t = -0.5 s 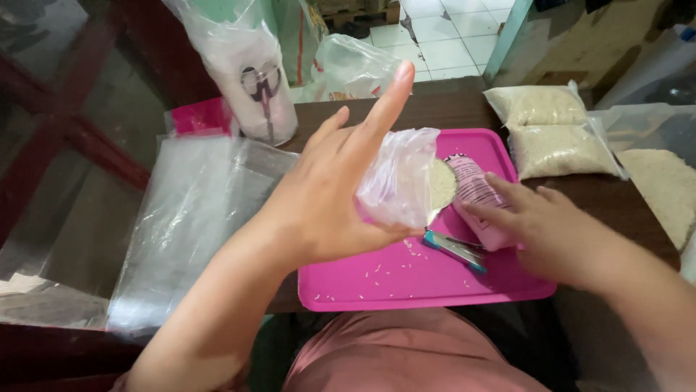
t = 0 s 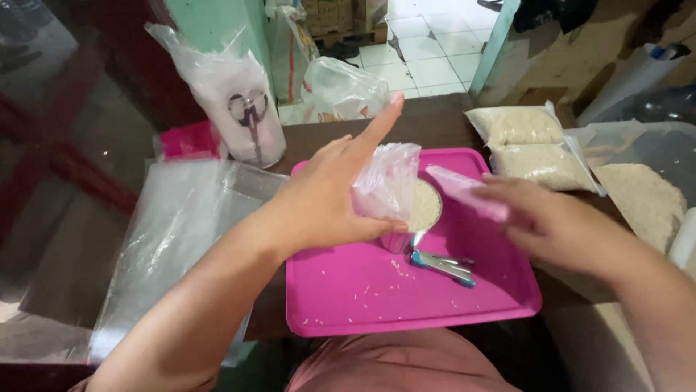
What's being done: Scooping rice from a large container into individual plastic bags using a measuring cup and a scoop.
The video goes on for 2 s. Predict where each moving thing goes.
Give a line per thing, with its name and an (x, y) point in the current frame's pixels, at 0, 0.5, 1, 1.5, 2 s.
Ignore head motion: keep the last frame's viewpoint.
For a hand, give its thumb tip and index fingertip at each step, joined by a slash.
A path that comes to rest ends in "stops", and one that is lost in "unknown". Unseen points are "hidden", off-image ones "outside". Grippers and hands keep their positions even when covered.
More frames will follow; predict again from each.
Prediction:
pink plastic scoop: (470, 193) (541, 139) (512, 153) (480, 168) (476, 180)
small clear plastic bag: (388, 185) (357, 167) (352, 178) stops
left hand: (407, 233)/(399, 99) (374, 208)/(362, 98) (367, 215)/(362, 112) (367, 217)/(366, 119) (368, 219)/(366, 119)
right hand: (510, 233)/(475, 191) (607, 107)/(587, 80) (555, 109)/(542, 91) (521, 128)/(504, 108) (515, 148)/(498, 135)

